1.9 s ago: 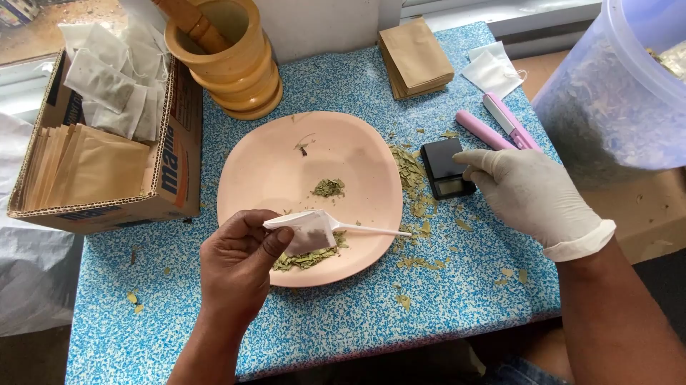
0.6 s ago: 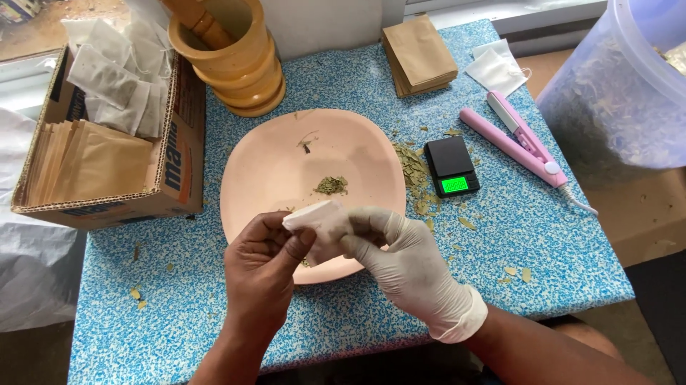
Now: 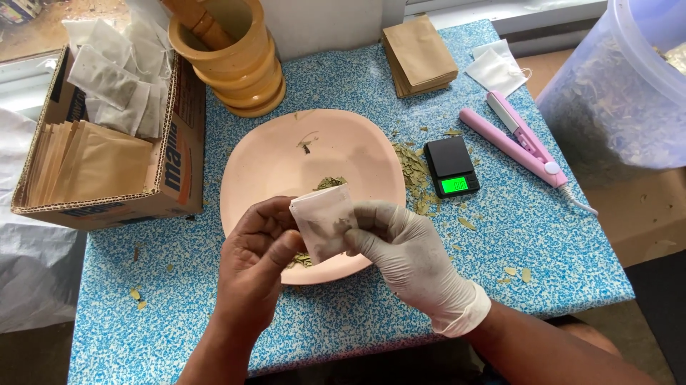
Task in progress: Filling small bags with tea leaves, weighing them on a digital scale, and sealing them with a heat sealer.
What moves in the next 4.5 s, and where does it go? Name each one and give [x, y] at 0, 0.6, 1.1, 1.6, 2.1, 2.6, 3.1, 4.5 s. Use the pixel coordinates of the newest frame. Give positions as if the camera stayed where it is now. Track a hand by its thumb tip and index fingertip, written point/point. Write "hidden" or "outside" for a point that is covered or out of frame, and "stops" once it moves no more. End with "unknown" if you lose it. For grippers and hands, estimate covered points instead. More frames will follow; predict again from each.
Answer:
white filter bag of tea leaves: [326, 224] [322, 224] [313, 224] [313, 221] [314, 221] [318, 225] [330, 220] [447, 150]
left hand: [298, 237]/[297, 205] [313, 234]/[314, 216] [299, 232]/[302, 212] [303, 230]/[302, 205] [303, 230]/[304, 209] [307, 232]/[307, 216] [323, 228]/[322, 210] [307, 227]/[305, 203]
right hand: [345, 239]/[337, 213] [342, 242]/[337, 217] [418, 165]/[419, 135] [465, 157]/[448, 134] [462, 157]/[444, 137] [465, 155]/[444, 138] [347, 227]/[341, 196] [474, 143]/[480, 118]

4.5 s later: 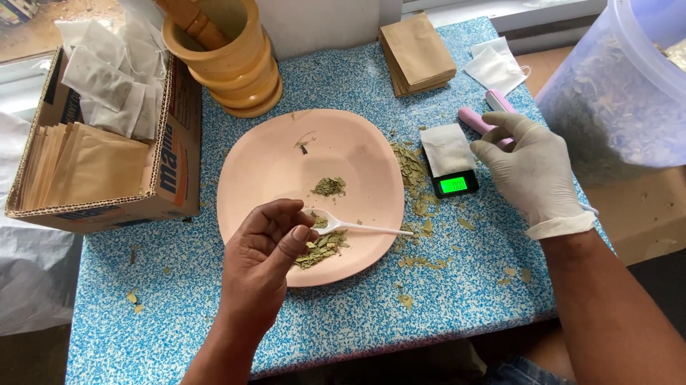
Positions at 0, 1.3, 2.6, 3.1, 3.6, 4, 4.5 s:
white filter bag of tea leaves: [447, 150] [447, 150] [447, 150] [446, 150] [411, 171] [340, 232] [287, 218]
left hand: [305, 230]/[303, 205] [305, 230]/[303, 206] [304, 229]/[303, 205] [301, 229]/[302, 206] [318, 232]/[312, 200] [337, 239]/[336, 224] [278, 223]/[273, 203]
right hand: [474, 143]/[479, 118] [479, 129]/[487, 115] [455, 120]/[460, 105] [458, 121]/[461, 100] [434, 147]/[433, 113] [357, 218]/[353, 180] [469, 156]/[452, 133]

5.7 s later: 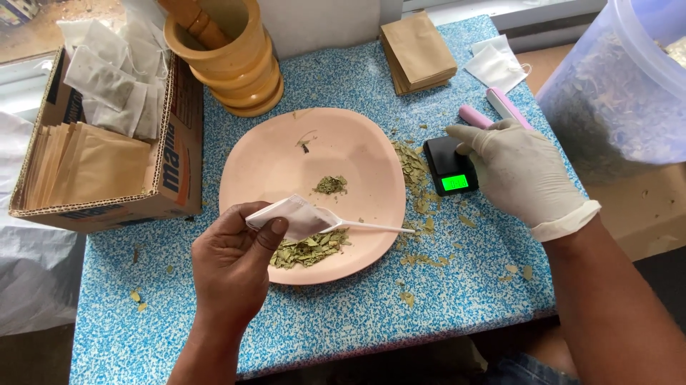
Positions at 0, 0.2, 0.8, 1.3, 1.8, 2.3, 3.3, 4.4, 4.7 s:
white filter bag of tea leaves: [292, 218] [287, 218] [291, 218] [291, 218] [305, 223] [319, 231] [454, 146] stops
left hand: [284, 226]/[278, 205] [279, 226]/[275, 205] [284, 225]/[279, 204] [285, 227]/[280, 204] [297, 228]/[295, 212] [311, 235]/[312, 223] [303, 232]/[294, 199] stops
right hand: [479, 151]/[446, 134] [474, 138]/[455, 113] [480, 162]/[461, 142] [475, 169]/[456, 150] [396, 223]/[383, 181] [340, 239]/[334, 210] [467, 163]/[469, 146] [492, 126]/[488, 124] [492, 125]/[489, 123]

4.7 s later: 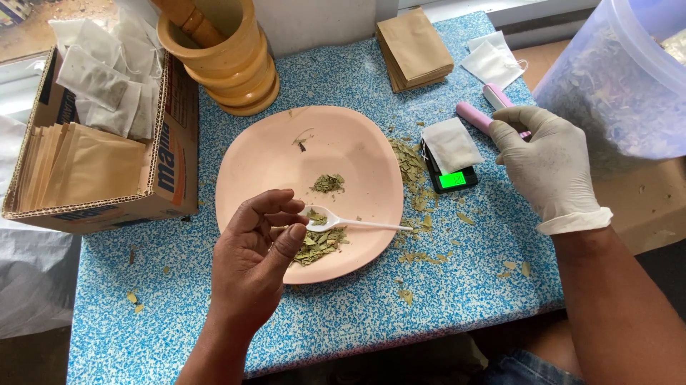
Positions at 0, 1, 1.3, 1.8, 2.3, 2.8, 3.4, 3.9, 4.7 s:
white filter bag of tea leaves: [451, 145] [451, 145] [451, 145] [451, 145] [451, 145] [450, 145] [453, 136] [338, 176] [232, 207]
white plastic spoon: [357, 224] [357, 224] [357, 224] [357, 224] [357, 224] [357, 224] [357, 224] [357, 224] [339, 222]
left hand: [301, 229]/[293, 198] [302, 228]/[294, 198] [301, 229]/[294, 197] [302, 229]/[294, 197] [302, 229]/[295, 198] [299, 228]/[293, 197] [298, 226]/[291, 195] [303, 221]/[289, 181] [215, 213]/[209, 196]
right hand: [490, 121]/[486, 120] [491, 123]/[486, 122] [490, 123]/[485, 123] [490, 124]/[484, 124] [476, 139]/[472, 137] [470, 146]/[473, 134] [473, 141]/[471, 121] [368, 194]/[366, 165] [340, 229]/[353, 215]

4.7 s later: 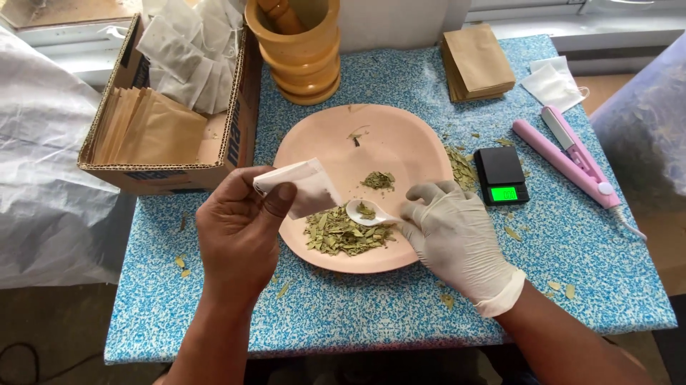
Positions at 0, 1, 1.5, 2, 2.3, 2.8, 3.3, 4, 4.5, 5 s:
white filter bag of tea leaves: [302, 188] [304, 192] [302, 191] [338, 206] [351, 215] [358, 222] [361, 219] [352, 205] [353, 204] [357, 207]
white plastic spoon: [388, 219] [426, 175] [402, 180] [410, 170] [406, 176] [397, 188] [393, 190] [398, 175] [387, 172] [387, 172]
left hand: [290, 191]/[284, 174] [293, 188]/[292, 176] [292, 186]/[289, 176] [322, 193]/[327, 190] [327, 208]/[334, 217] [342, 212]/[342, 221] [349, 207]/[345, 227] [340, 195]/[353, 188] [348, 198]/[354, 192] [364, 206]/[362, 194]
right hand: [389, 226]/[402, 214] [447, 170]/[443, 174] [415, 186]/[411, 178] [430, 177]/[421, 165] [422, 193]/[414, 172] [414, 202]/[410, 182] [414, 203]/[409, 185] [413, 185]/[409, 174] [377, 203]/[369, 192] [375, 204]/[379, 192]

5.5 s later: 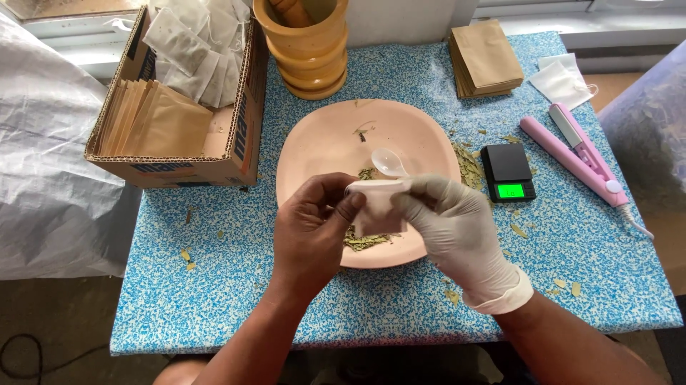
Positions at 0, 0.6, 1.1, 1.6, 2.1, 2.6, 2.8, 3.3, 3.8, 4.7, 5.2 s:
white filter bag of tea leaves: [378, 206] [380, 207] [384, 212] [383, 218] [362, 207] [361, 203] [360, 204] [374, 212] [382, 215] [388, 201] [508, 134]
left hand: [359, 194]/[359, 183] [364, 198]/[368, 192] [374, 205]/[374, 201] [375, 211]/[351, 166] [356, 203]/[343, 173] [353, 200]/[340, 170] [354, 200]/[340, 169] [366, 207]/[353, 177] [371, 210]/[356, 181] [393, 224]/[374, 184] [371, 209]/[361, 180]
right hand: [390, 193]/[391, 190] [380, 196]/[382, 190] [375, 201]/[374, 187] [389, 209]/[385, 181] [451, 182]/[443, 146] [537, 178]/[520, 152] [537, 179]/[521, 161] [485, 183]/[481, 159] [395, 229]/[383, 213] [403, 226]/[404, 195] [519, 155]/[528, 126]

